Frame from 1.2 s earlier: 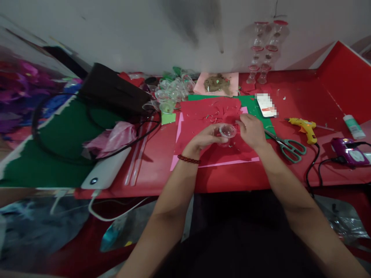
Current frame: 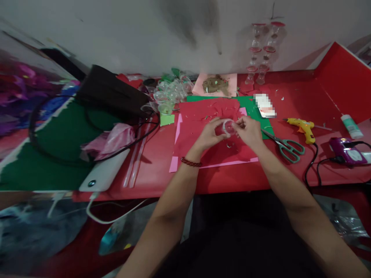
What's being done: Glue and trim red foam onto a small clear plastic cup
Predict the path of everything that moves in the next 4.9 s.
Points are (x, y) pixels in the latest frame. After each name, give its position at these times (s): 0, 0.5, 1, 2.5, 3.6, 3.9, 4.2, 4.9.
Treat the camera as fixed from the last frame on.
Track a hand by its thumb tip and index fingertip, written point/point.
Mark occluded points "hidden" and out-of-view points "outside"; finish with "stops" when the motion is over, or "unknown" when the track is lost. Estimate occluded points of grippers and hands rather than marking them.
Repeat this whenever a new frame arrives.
right hand: (231, 124)/(235, 127) (237, 122)/(233, 124) (237, 125)/(233, 126) (235, 128)/(232, 129) (234, 126)/(231, 128) (239, 121)/(235, 123) (236, 125)/(232, 127) (229, 123)/(234, 131)

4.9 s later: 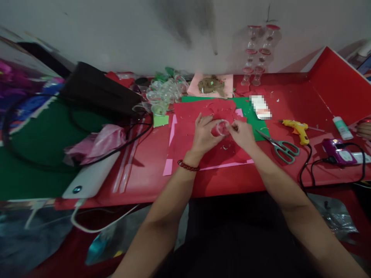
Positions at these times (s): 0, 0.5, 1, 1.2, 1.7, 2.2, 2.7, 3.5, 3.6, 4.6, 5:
small clear plastic cup: (222, 128) (220, 129) (222, 130) (224, 135) (227, 135) (227, 135) (228, 135) (229, 135) (229, 136) (228, 133) (231, 132)
left hand: (226, 134)/(222, 123) (226, 136)/(223, 124) (226, 137)/(224, 124) (230, 143)/(226, 130) (232, 145)/(229, 129) (231, 144)/(228, 130) (231, 145)/(229, 130) (232, 143)/(230, 129) (232, 143)/(230, 129) (230, 138)/(227, 126) (231, 134)/(231, 127)
right hand: (225, 124)/(230, 133) (227, 126)/(227, 133) (222, 126)/(226, 122) (223, 127)/(221, 127) (230, 123)/(226, 128) (226, 122)/(225, 125) (226, 125)/(225, 129) (229, 119)/(231, 122) (231, 116)/(233, 122) (229, 123)/(230, 123) (232, 117)/(235, 124)

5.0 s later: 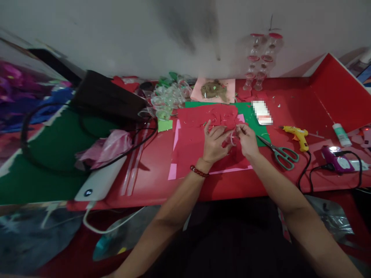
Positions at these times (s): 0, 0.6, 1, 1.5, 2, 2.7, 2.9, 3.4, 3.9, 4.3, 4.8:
small clear plastic cup: (233, 138) (224, 131) (228, 137) (230, 137) (227, 134) (224, 136) (223, 135) (225, 138) (227, 140) (225, 136) (229, 140)
left hand: (233, 140)/(233, 132) (229, 136)/(221, 124) (231, 139)/(229, 128) (232, 140)/(231, 130) (232, 137)/(226, 127) (231, 142)/(227, 130) (230, 142)/(227, 131) (232, 144)/(229, 132) (233, 151)/(231, 136) (232, 145)/(227, 130) (234, 149)/(231, 134)
right hand: (235, 124)/(237, 130) (236, 123)/(234, 124) (230, 129)/(230, 133) (236, 129)/(233, 133) (232, 128)/(233, 129) (230, 130)/(236, 137) (229, 129)/(234, 136) (230, 129)/(232, 135) (231, 127)/(236, 137) (238, 129)/(237, 128) (232, 131)/(232, 133)

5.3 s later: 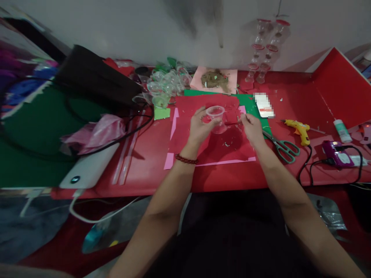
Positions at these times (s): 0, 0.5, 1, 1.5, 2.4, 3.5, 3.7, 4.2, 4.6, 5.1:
small clear plastic cup: (216, 117) (224, 123) (222, 123) (222, 123) (224, 121) stops
yellow hot glue gun: (299, 128) (299, 128) (299, 128) (299, 128) (279, 90) (236, 108) (235, 109) (234, 108) (235, 107) (239, 105)
left hand: (223, 119)/(218, 110) (221, 134)/(219, 115) (197, 109)/(192, 102) (198, 106)/(191, 105) (222, 131)/(220, 112) (225, 132)/(224, 120) (224, 133)/(223, 120) (226, 131)/(223, 121) (225, 131)/(223, 122) (225, 132)/(222, 124)
right hand: (239, 110)/(238, 123) (232, 117)/(232, 120) (246, 114)/(246, 119) (299, 137)/(303, 135) (259, 107)/(267, 107) (226, 115)/(239, 119) (225, 116)/(238, 119) (224, 115)/(237, 118) (224, 113)/(240, 119) (228, 111)/(245, 119)

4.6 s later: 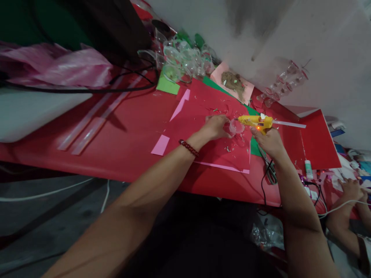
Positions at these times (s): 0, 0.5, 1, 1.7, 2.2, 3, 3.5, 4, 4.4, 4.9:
yellow hot glue gun: (258, 123) (261, 123) (259, 122) (257, 121) (259, 122) (263, 124) (265, 126) (266, 129) (266, 132) (266, 134)
right hand: (249, 125)/(252, 134) (252, 124)/(256, 135) (250, 123)/(253, 133) (248, 123)/(251, 131) (250, 124)/(254, 132) (255, 125)/(257, 134) (257, 127)/(261, 138) (257, 130)/(261, 139) (257, 134)/(259, 140) (257, 138)/(258, 141)

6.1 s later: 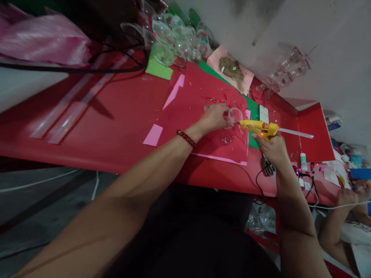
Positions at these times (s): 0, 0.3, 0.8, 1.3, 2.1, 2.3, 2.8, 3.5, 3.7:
yellow hot glue gun: (261, 128) (259, 126) (256, 121) (257, 114) (256, 115) (255, 116) (257, 113) (257, 124) (259, 126)
right hand: (251, 131)/(252, 134) (248, 131)/(251, 133) (246, 124)/(247, 127) (247, 116)/(249, 120) (245, 117)/(248, 122) (244, 119)/(249, 124) (245, 117)/(248, 120) (246, 128)/(248, 129) (248, 130)/(250, 132)

